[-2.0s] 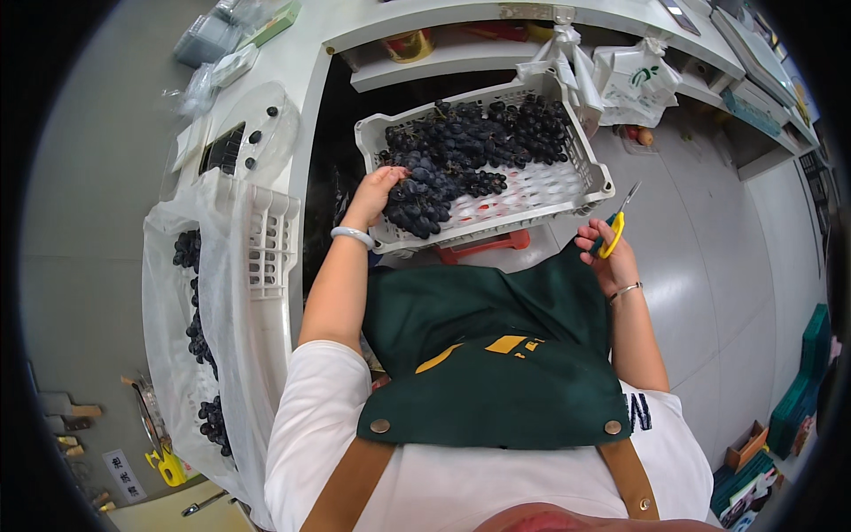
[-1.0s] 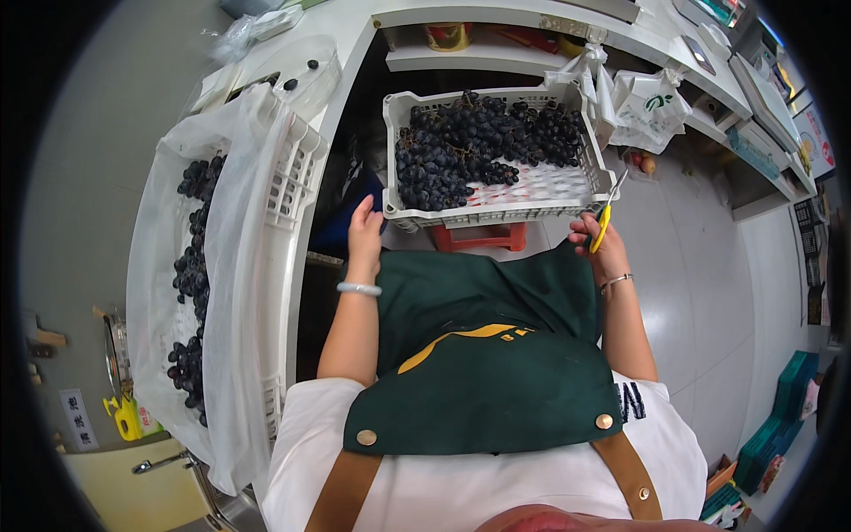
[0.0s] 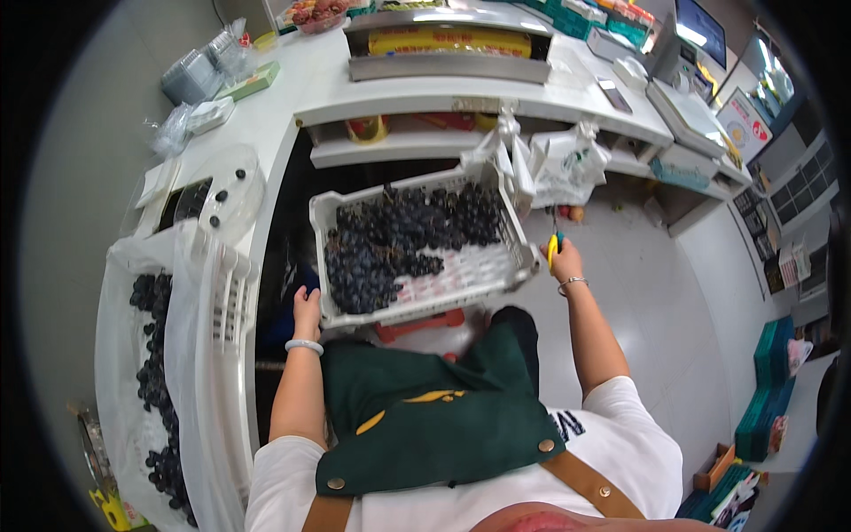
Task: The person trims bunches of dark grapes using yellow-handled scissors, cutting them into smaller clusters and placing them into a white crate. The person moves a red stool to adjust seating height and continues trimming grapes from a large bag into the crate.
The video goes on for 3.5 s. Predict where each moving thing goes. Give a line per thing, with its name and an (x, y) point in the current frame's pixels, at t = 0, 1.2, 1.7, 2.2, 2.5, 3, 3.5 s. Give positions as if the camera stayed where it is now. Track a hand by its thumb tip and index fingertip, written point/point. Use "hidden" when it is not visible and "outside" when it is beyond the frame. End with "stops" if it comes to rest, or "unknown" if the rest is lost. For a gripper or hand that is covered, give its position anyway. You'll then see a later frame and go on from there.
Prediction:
yellow-handled scissors: (553, 245) (271, 181) (176, 83) (91, 192) (149, 176) (240, 164) (177, 266)
bag-lined white crate of grape clusters: (170, 366) (170, 366) (170, 366) (170, 366) (170, 366) (170, 366) (166, 337)
clear plastic bowl: (223, 194) (227, 220) (174, 139) (122, 254) (199, 178) (300, 115) (300, 115)
left hand: (317, 288)/(306, 286) (322, 374)/(318, 366) (270, 405)/(275, 397) (324, 482)/(319, 472) outside (167, 477)/(175, 480) (157, 427)/(163, 429)
right hand: (539, 246)/(554, 247) (270, 185)/(288, 183) (173, 104)/(179, 94) (98, 189)/(89, 181) (290, 118)/(303, 124) (230, 163)/(239, 173) (184, 272)/(190, 261)

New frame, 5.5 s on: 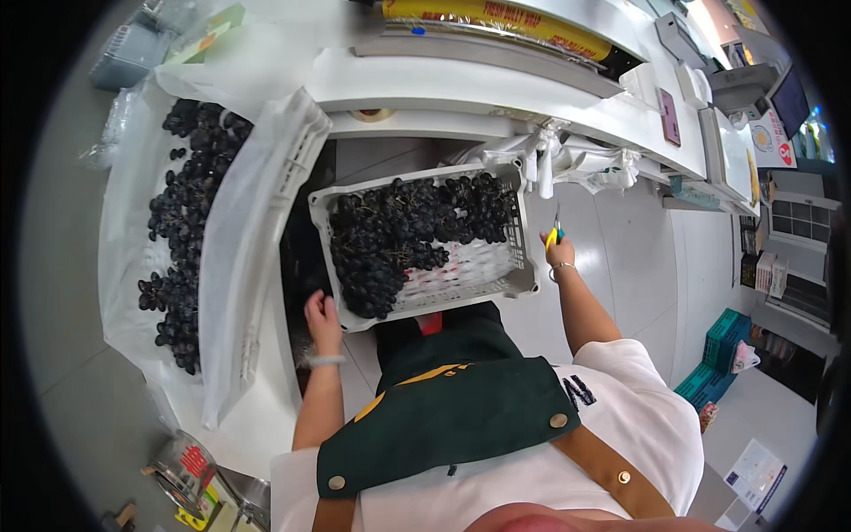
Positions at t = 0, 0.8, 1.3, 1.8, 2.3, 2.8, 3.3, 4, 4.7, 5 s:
yellow-handled scissors: (555, 234) (526, 229) (563, 261) (668, 276) (682, 249) (647, 322) (632, 380) (637, 288) (634, 253) (615, 260)
white perforated crate of grape bunches: (425, 246) (429, 240) (448, 280) (594, 296) (615, 316) (521, 412) (462, 468) (463, 434) (479, 426) (447, 455)
left hand: (329, 297)/(321, 291) (320, 256)/(327, 268) (307, 285)/(323, 299) (356, 256)/(380, 261) (361, 307)/(373, 317) (316, 366)/(315, 357) (290, 397)/(295, 383) (318, 435)/(320, 423) (346, 461)/(349, 447) (345, 485)/(341, 468)
right hand: (541, 232)/(555, 242) (513, 223)/(517, 230) (550, 254)/(555, 261) (660, 264)/(655, 271) (672, 243)/(670, 249) (637, 315)/(636, 318) (622, 376)/(621, 376) (621, 296)/(618, 285) (618, 262)/(614, 252) (597, 273)/(595, 262)

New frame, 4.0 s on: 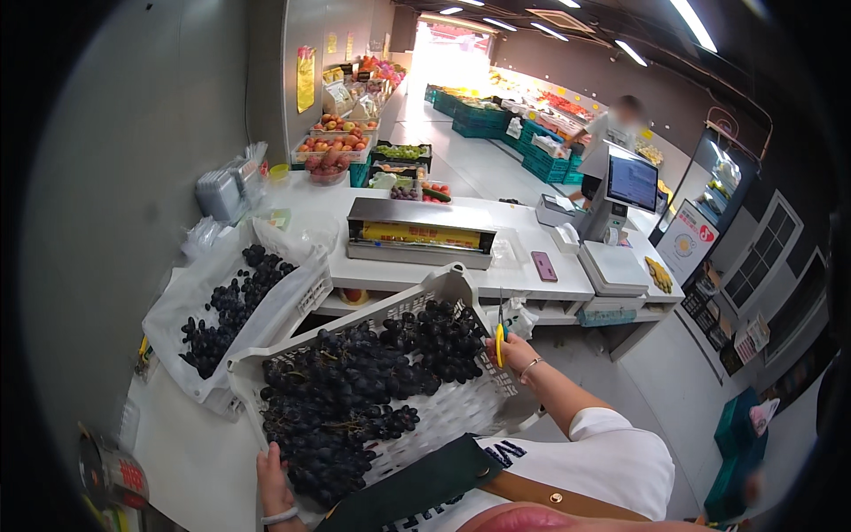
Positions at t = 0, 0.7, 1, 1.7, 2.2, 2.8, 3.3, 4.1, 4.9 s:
yellow-handled scissors: (500, 336) (490, 319) (474, 321) (364, 380) (260, 417) (248, 440) (200, 418) (202, 400) (290, 346)
white perforated crate of grape bunches: (379, 392) (385, 395) (367, 412) (272, 492) (237, 521) (233, 523) (217, 518) (201, 501) (193, 498)
left hand: (278, 446)/(282, 450) (293, 472)/(299, 472) (284, 488)/(286, 481) outside outside unknown
right hand: (487, 341)/(490, 342) (478, 323)/(480, 325) (464, 329)/(465, 329) (352, 386)/(355, 385) (254, 427)/(254, 424) (241, 452)/(249, 444) (192, 427)/(209, 431) (200, 416)/(212, 395) (283, 358)/(289, 351)

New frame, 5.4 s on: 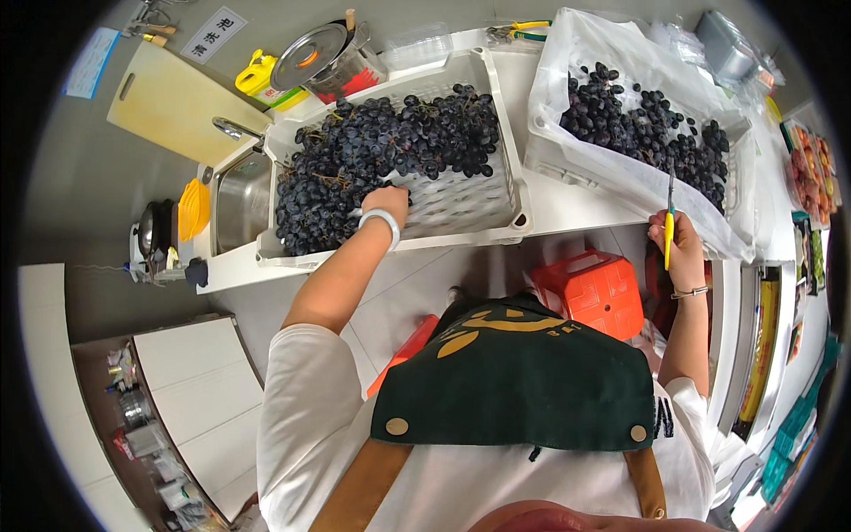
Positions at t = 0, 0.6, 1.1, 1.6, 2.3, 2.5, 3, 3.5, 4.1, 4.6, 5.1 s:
yellow-handled scissors: (669, 226) (459, 183) (406, 184) (457, 176) (702, 262) (742, 253) (723, 185) (723, 247) (630, 458) (595, 454) (589, 427)
bag-lined white crate of grape clusters: (645, 130) (645, 130) (645, 130) (645, 130) (645, 130) (645, 130) (634, 137) (638, 170) (642, 310) (604, 349) (586, 337)
small cluster of dark grapes: (402, 197) (388, 201) (391, 205) (389, 197) (597, 74) hidden hidden hidden hidden hidden hidden
left hand: (398, 204)/(397, 199) (389, 208)/(381, 203) (388, 214)/(380, 209) (388, 206)/(384, 195) (586, 89)/(582, 78) (582, 67)/(564, 39) (516, 95)/(505, 90) (521, 101)/(526, 98) (599, 182)/(605, 182) (574, 270)/(574, 260) (560, 261)/(560, 254)
right hand: (653, 227)/(660, 217) (472, 181)/(467, 161) (426, 177)/(424, 172) (468, 178)/(473, 165) (691, 259)/(705, 277) (735, 250)/(743, 264) (721, 186)/(724, 197) (719, 248)/(721, 254) (626, 452)/(628, 455) (592, 450)/(591, 451) (586, 422)/(585, 426)

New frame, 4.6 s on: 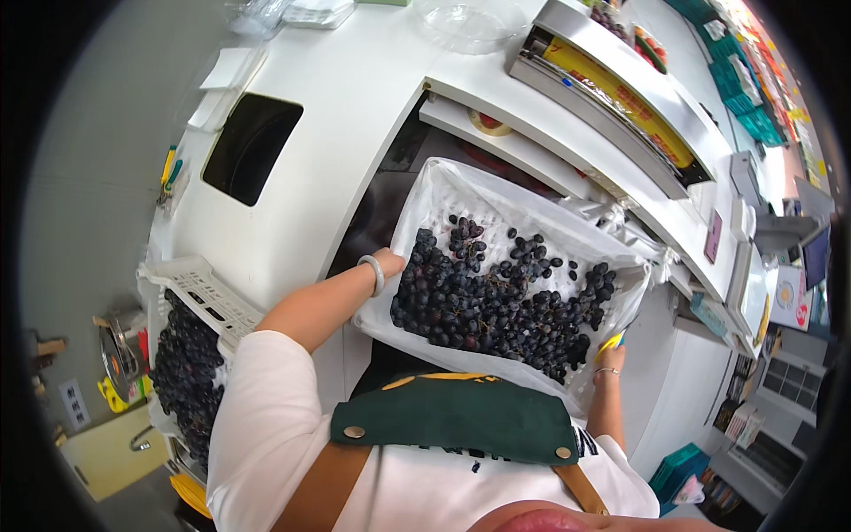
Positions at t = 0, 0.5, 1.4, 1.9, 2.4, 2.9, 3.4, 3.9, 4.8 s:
yellow-handled scissors: (613, 342) (586, 323) (568, 359) (586, 309) (593, 309) (607, 299) (607, 297) (598, 306) (584, 315)
bag-lined white crate of grape clusters: (505, 282) (493, 279) (497, 276) (494, 277) (493, 284) (519, 276) (515, 265) (496, 285) (491, 268)
red plastic stool: hidden (467, 387) (467, 387) (467, 387) (467, 387) (429, 457) (438, 476) (410, 417) (462, 358)
left hand: (402, 269)/(397, 259) (401, 262)/(397, 256) (427, 215)/(416, 216) (403, 254)/(392, 259) (411, 298)/(398, 277) (431, 450)/(413, 456) (474, 465)/(462, 473) (441, 420)/(431, 419) (441, 305)/(454, 301)
right hand: (606, 343)/(607, 343) (579, 324)/(583, 326) (558, 354)/(559, 361) (575, 310)/(582, 317) (580, 308)/(584, 315) (594, 297)/(596, 300) (596, 296)/(595, 299) (588, 305)/(588, 312) (572, 314)/(575, 316)

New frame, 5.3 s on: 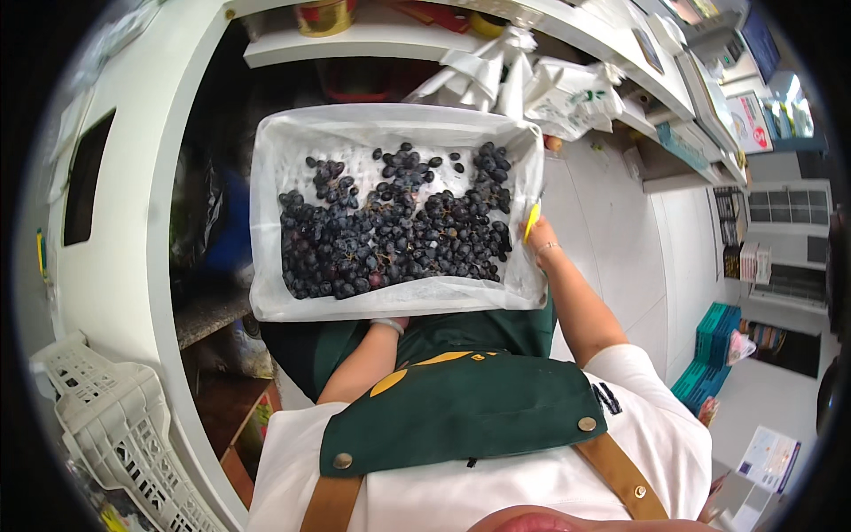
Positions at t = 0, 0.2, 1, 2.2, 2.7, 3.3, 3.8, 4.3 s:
yellow-handled scissors: (533, 215) (522, 204) (529, 240) (509, 232) (460, 254) (451, 263) (429, 307) (438, 312)
small sprig of dark grapes: hidden hidden hidden hidden hidden (383, 286) (382, 251) (344, 252)
left hand: (379, 275)/(404, 267) (389, 302)/(404, 304) (363, 303)/(371, 291) (382, 317)/(387, 301) (382, 317)/(385, 302) (390, 315)/(382, 296) (357, 249)/(385, 236) (325, 249)/(369, 229)
right hand: (521, 225)/(524, 223) (513, 209)/(520, 210) (518, 248)/(537, 247) (504, 239)/(521, 233) (451, 238)/(446, 268) (443, 258)/(444, 282) (421, 321)/(433, 328) (439, 321)/(423, 331)

